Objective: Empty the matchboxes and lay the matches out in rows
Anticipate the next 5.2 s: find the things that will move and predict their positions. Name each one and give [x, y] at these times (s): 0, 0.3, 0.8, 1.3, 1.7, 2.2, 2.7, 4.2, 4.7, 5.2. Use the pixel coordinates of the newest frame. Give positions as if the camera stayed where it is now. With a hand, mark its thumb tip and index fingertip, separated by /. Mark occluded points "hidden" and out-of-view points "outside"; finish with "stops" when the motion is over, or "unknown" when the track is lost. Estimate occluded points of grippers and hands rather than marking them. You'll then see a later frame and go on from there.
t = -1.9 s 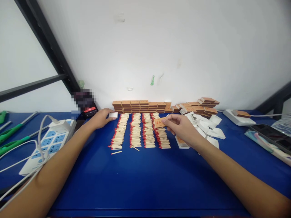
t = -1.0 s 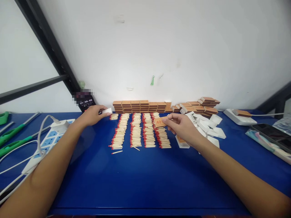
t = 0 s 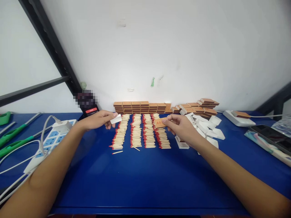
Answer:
orange matchbox sleeve: [160, 123] [159, 112] [153, 103] stops
white matchbox tray: [116, 119] [117, 122] [118, 112] [119, 113] [121, 115] [121, 116] [121, 116] [128, 121] hidden hidden
left hand: [119, 115]/[114, 124] [121, 115]/[116, 126] [120, 107]/[118, 107] [119, 108]/[113, 105] [125, 109]/[122, 112] [124, 110]/[121, 117] [124, 110]/[121, 118] [132, 111]/[132, 121] [127, 110]/[130, 116] [135, 121]/[132, 121]
right hand: [160, 118]/[166, 125] [157, 109]/[163, 115] [155, 102]/[158, 102] [153, 104]/[156, 102] [152, 104]/[156, 103] [152, 106]/[157, 103] [152, 106]/[157, 103] [129, 117]/[130, 117] [192, 111]/[199, 115] [181, 137]/[181, 131]

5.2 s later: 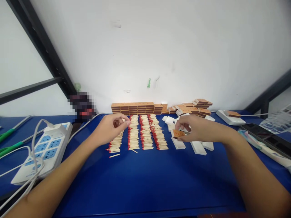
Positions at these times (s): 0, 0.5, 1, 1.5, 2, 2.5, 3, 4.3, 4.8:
orange matchbox sleeve: [179, 134] [150, 139] [144, 131] [144, 131] [145, 133] [154, 125] [157, 122] stops
white matchbox tray: hidden [145, 141] hidden hidden hidden hidden [108, 127] [109, 122] [109, 121]
left hand: [132, 123]/[129, 123] [148, 146]/[147, 136] [141, 137]/[140, 128] [141, 137]/[141, 129] [142, 138]/[143, 129] [135, 132]/[132, 125] [107, 130]/[109, 124] [109, 120]/[112, 118] [109, 119]/[110, 119]
right hand: [178, 138]/[178, 132] [154, 146]/[147, 139] [148, 134]/[153, 130] [148, 133]/[152, 131] [146, 136]/[148, 139] [155, 123]/[159, 130] [158, 120]/[162, 126] stops

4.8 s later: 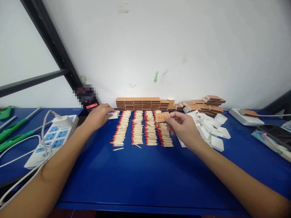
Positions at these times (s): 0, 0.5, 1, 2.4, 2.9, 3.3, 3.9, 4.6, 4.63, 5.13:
orange matchbox sleeve: [162, 117] [162, 117] [162, 118] [164, 110] [165, 100] stops
white matchbox tray: [113, 115] [113, 115] [113, 115] [119, 108] [119, 105] [123, 108] [141, 126] hidden hidden hidden
left hand: [113, 113]/[115, 113] [114, 118]/[116, 112] [114, 118]/[118, 111] [121, 111]/[120, 103] [119, 104]/[119, 101] [121, 105]/[124, 105] [139, 119]/[146, 118] [107, 110]/[105, 112] stops
right hand: [163, 115]/[167, 122] [163, 116]/[167, 122] [163, 115]/[167, 122] [166, 109]/[170, 113] [165, 97]/[169, 103] [165, 102]/[169, 102] [141, 122]/[141, 124] [172, 100]/[176, 100] [171, 101]/[175, 101] [170, 103]/[173, 104]

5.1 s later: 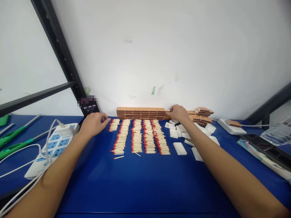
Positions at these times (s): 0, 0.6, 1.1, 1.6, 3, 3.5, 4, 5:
orange matchbox sleeve: [168, 114] [150, 116] hidden hidden hidden hidden [152, 135] hidden
left hand: [110, 119]/[107, 122] [112, 131]/[109, 124] [114, 130]/[108, 128] [113, 130]/[108, 129] [114, 130]/[108, 130] [114, 129]/[109, 128] [135, 144]/[129, 139] [111, 155]/[109, 145]
right hand: [166, 113]/[170, 114] [151, 111]/[148, 113] [122, 119]/[121, 120] unknown

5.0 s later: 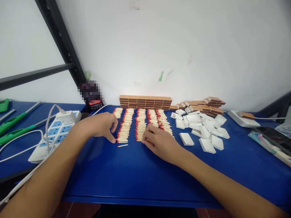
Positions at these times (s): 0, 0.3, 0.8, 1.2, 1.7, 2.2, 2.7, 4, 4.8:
orange matchbox sleeve: hidden hidden hidden hidden hidden hidden hidden [151, 139] [156, 133]
left hand: [114, 142]/[111, 133] [111, 140]/[110, 133] [112, 140]/[110, 133] [113, 140]/[110, 133] [116, 140]/[111, 133] [115, 134]/[113, 128] [122, 121]/[123, 123] [128, 121]/[124, 122] [157, 143]/[155, 124]
right hand: [145, 140]/[145, 142] [145, 139]/[145, 142] [145, 140]/[145, 142] [145, 140]/[145, 143] [126, 146]/[130, 143] [127, 140]/[128, 139] [126, 139]/[127, 139] [142, 146]/[145, 141] [155, 116]/[150, 112]

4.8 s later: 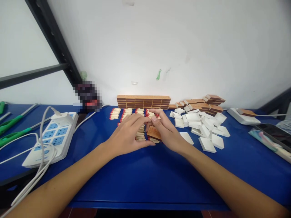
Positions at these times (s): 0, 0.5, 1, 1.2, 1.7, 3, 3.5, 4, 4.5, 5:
orange matchbox sleeve: [154, 133] [144, 122] [142, 122] [145, 118] [144, 121] [155, 111] stops
left hand: [155, 144]/[153, 124] [148, 129]/[144, 121] [146, 127]/[143, 118] [144, 126]/[142, 114] [144, 127]/[141, 116] [112, 120]/[113, 119] [110, 115]/[113, 113] [113, 119]/[114, 116] [113, 122]/[115, 115] [110, 122]/[112, 114]
right hand: [153, 116]/[148, 112] [149, 118]/[151, 117] [144, 124]/[148, 122] [148, 119]/[151, 119] [148, 119]/[151, 123] [157, 110]/[161, 115] stops

